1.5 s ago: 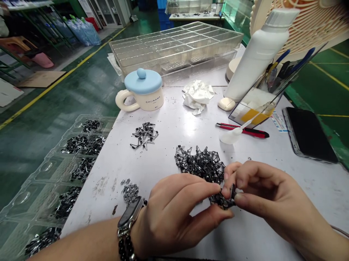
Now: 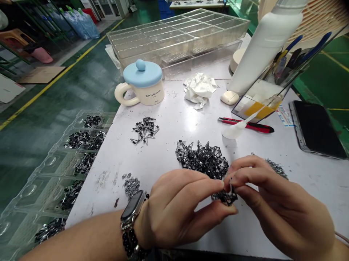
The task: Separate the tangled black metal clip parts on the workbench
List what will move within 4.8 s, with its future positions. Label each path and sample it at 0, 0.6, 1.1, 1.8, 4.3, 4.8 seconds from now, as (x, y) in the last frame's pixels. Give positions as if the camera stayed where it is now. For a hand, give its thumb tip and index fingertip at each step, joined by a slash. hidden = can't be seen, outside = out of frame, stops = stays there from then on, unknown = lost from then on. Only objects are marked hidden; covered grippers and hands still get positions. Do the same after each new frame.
black metal clip: (225, 194) (222, 185) (231, 190) (226, 191) (217, 193) (217, 192)
thin black rod: (303, 65) (303, 65) (303, 65) (303, 65) (296, 162) (313, 112)
left hand: (231, 207)/(221, 186) (228, 203)/(224, 179) (232, 192)/(229, 181) (236, 206)/(226, 195) (215, 191)/(208, 190) (214, 191)/(204, 190)
right hand: (238, 190)/(232, 189) (235, 190)/(233, 161) (233, 196)/(239, 185) (226, 201)/(231, 187) (319, 140)/outside unknown

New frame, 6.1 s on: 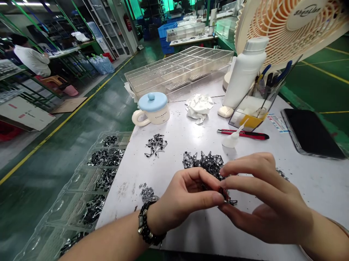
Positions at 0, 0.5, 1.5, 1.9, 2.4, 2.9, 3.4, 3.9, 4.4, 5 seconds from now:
black metal clip: (224, 193) (223, 193) (222, 188) (219, 186) (219, 185) hidden hidden hidden hidden hidden
left hand: (224, 199)/(219, 191) (226, 202)/(221, 193) (219, 189)/(219, 184) (215, 180)/(215, 173) (193, 157)/(211, 170) (160, 131)/(164, 135) (160, 141)/(155, 142) (163, 152)/(161, 149) (193, 171)/(192, 174) (214, 186)/(213, 167)
right hand: (224, 195)/(224, 186) (222, 193)/(224, 188) (218, 191)/(224, 180) (216, 189)/(222, 178) (220, 188)/(222, 179) (221, 177)/(222, 168) (216, 176)/(218, 165) (223, 172)/(222, 151) (215, 178)/(210, 179) (219, 173)/(222, 182)

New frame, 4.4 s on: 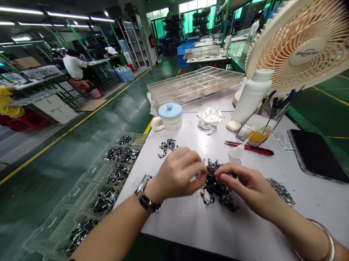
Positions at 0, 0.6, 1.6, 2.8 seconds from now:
black metal clip: hidden (223, 179) (226, 188) (230, 193)
small white glue bottle: (237, 152) (237, 152) (273, 147) (269, 161)
left hand: (203, 169)/(201, 173) (219, 183)/(219, 168) (225, 193)/(223, 179) (227, 199)/(226, 183)
right hand: (220, 177)/(216, 179) (224, 174)/(226, 183) (278, 140)/(270, 150) (265, 157)/(266, 162)

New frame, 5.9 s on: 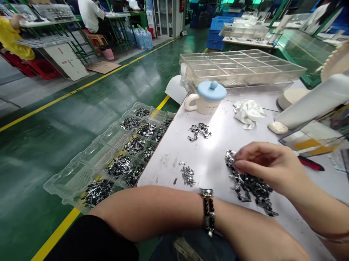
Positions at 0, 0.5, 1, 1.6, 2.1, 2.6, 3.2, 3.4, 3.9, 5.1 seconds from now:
black metal clip: hidden (304, 243) (287, 191) (277, 190) (276, 190) (275, 190) (276, 190) (275, 191) (276, 192) (289, 202)
thin black rod: outside outside outside outside outside outside outside outside outside (347, 136)
right hand: (235, 166)/(237, 161) (312, 174)/(310, 170) (318, 190)/(320, 185) (284, 192)/(284, 188) (281, 191)/(283, 189) (281, 191)/(282, 189) (283, 192)/(282, 189) (285, 192)/(283, 190) (284, 193)/(281, 191) outside

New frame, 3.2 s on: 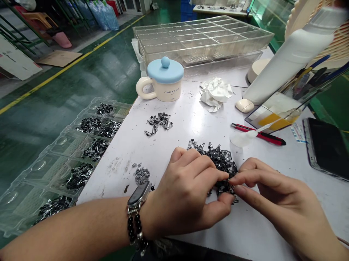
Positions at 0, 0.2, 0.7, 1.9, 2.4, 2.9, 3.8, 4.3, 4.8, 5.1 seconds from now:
black metal clip: (225, 188) (225, 188) (227, 188) (238, 200) (235, 200) (234, 198) (235, 198) (247, 205) (246, 203) (245, 199)
thin black rod: (320, 86) (320, 86) (320, 86) (305, 109) (308, 110) (298, 172) hidden hidden outside outside
left hand: (229, 191)/(224, 180) (227, 192)/(224, 181) (229, 195)/(225, 184) (242, 208)/(231, 196) (239, 209)/(229, 197) (237, 209)/(227, 194) (238, 208)/(233, 191) (246, 215)/(249, 196) (242, 209)/(248, 195) (240, 204)/(247, 190)
right hand: (233, 188)/(231, 185) (235, 187)/(232, 187) (236, 188)/(231, 186) (322, 107)/(322, 94) (330, 107)/(332, 93) (320, 155)/(340, 135) unknown

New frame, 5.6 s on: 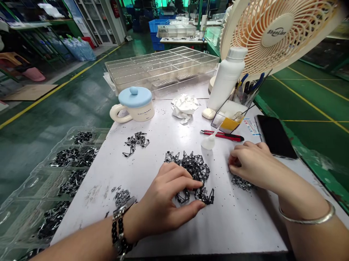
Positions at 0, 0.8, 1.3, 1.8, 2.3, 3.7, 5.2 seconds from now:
black metal clip: (204, 195) (203, 196) (203, 193) (199, 186) (196, 183) (199, 185) (200, 182)
left hand: (202, 201)/(205, 188) (202, 202)/(201, 187) (202, 199)/(201, 185) (199, 192)/(197, 179) (194, 186)/(192, 176) (196, 192)/(192, 181) (201, 204)/(200, 171)
right hand: (232, 163)/(234, 168) (238, 161)/(237, 157) (240, 167)/(241, 164) (230, 170)/(234, 164) (217, 177)/(216, 174) (208, 192)/(210, 187) (203, 190)/(203, 179)

